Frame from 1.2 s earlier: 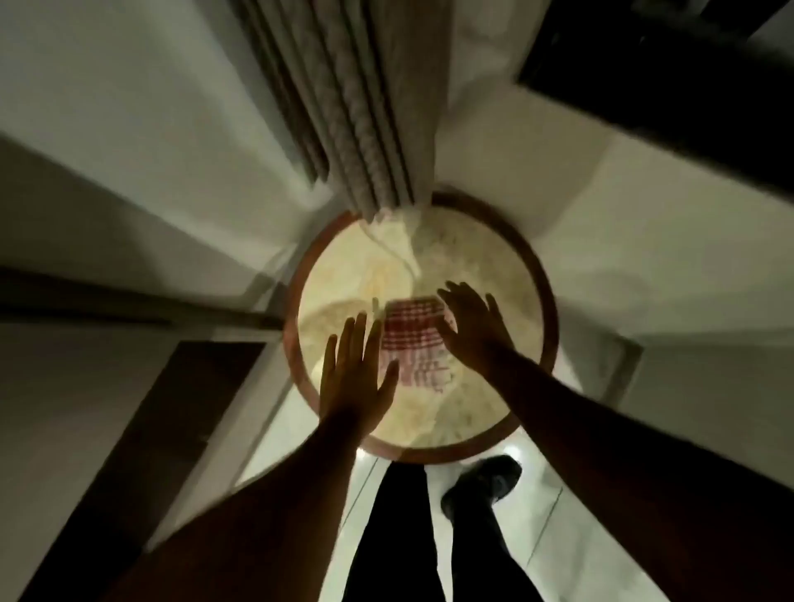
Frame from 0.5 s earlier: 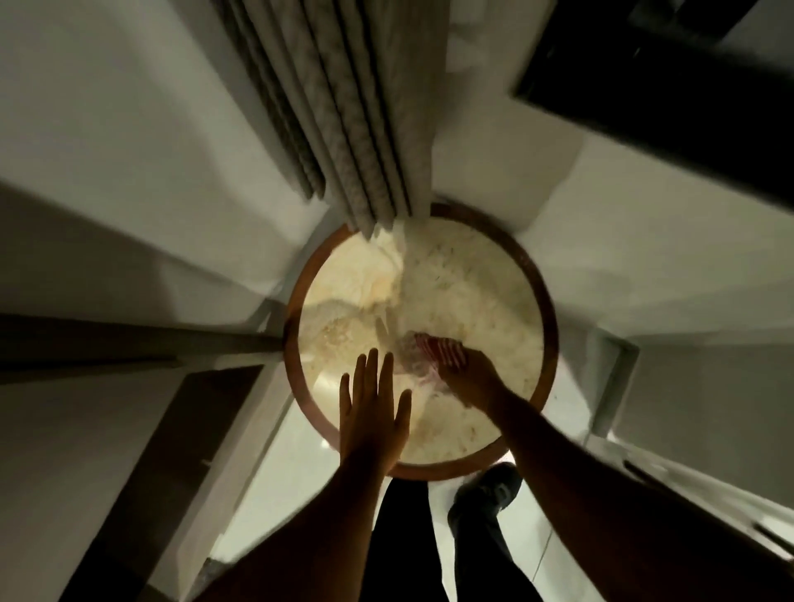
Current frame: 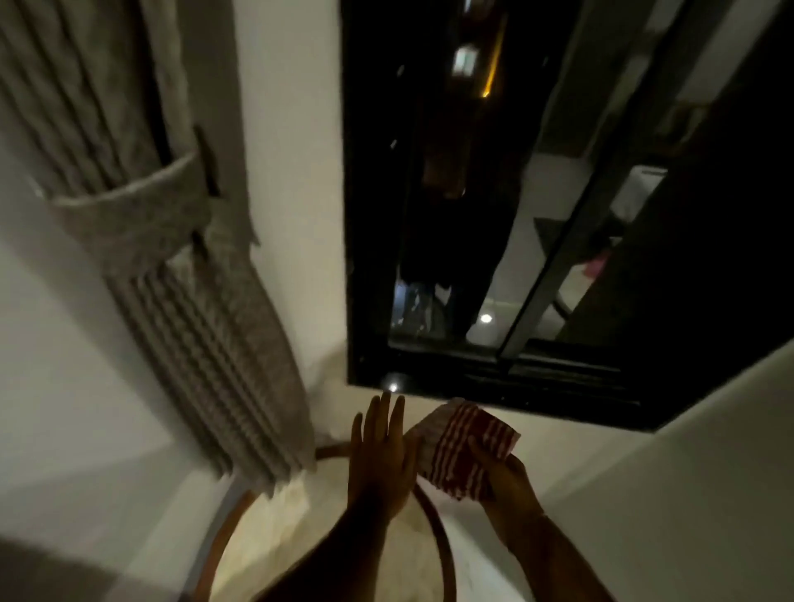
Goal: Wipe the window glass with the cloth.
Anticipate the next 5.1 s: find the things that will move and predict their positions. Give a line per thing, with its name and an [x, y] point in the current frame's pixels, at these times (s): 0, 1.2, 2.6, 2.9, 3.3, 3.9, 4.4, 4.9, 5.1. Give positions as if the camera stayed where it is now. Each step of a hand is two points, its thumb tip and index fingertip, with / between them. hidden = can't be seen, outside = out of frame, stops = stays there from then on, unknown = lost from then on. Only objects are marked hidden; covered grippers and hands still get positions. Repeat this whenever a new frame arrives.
red and white checked cloth: [460, 447] outside outside outside outside outside outside outside [552, 47]
left hand: [415, 432]/[400, 399] [752, 70]/outside outside [792, 71]/outside [744, 85]/outside outside outside outside outside
right hand: [472, 449]/[463, 443] [750, 88]/[769, 26] outside outside outside outside [471, 72]/[443, 35] outside [516, 117]/[484, 70]

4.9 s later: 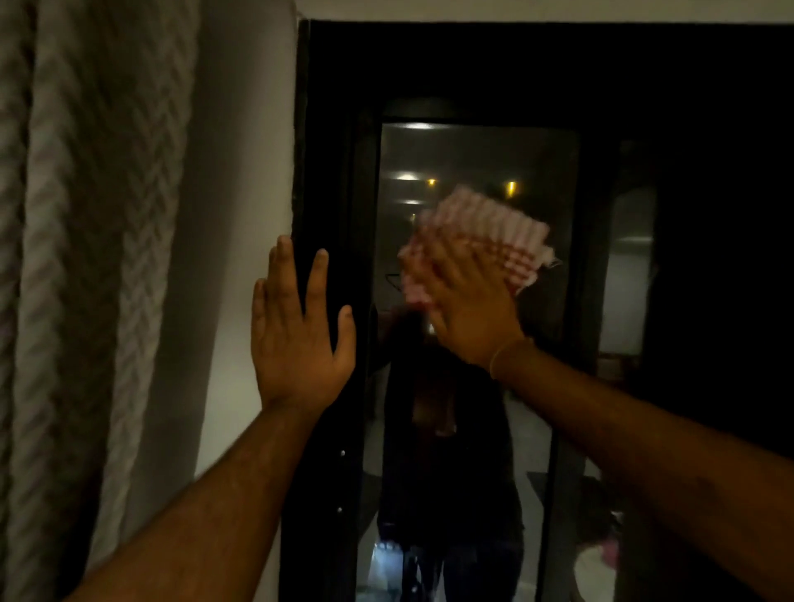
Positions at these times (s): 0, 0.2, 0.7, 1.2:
red and white checked cloth: [478, 242] [465, 441] [446, 249] [516, 366]
right hand: [422, 299]/[412, 252] [450, 490]/[414, 454] [394, 302]/[382, 257] [474, 404]/[451, 376]

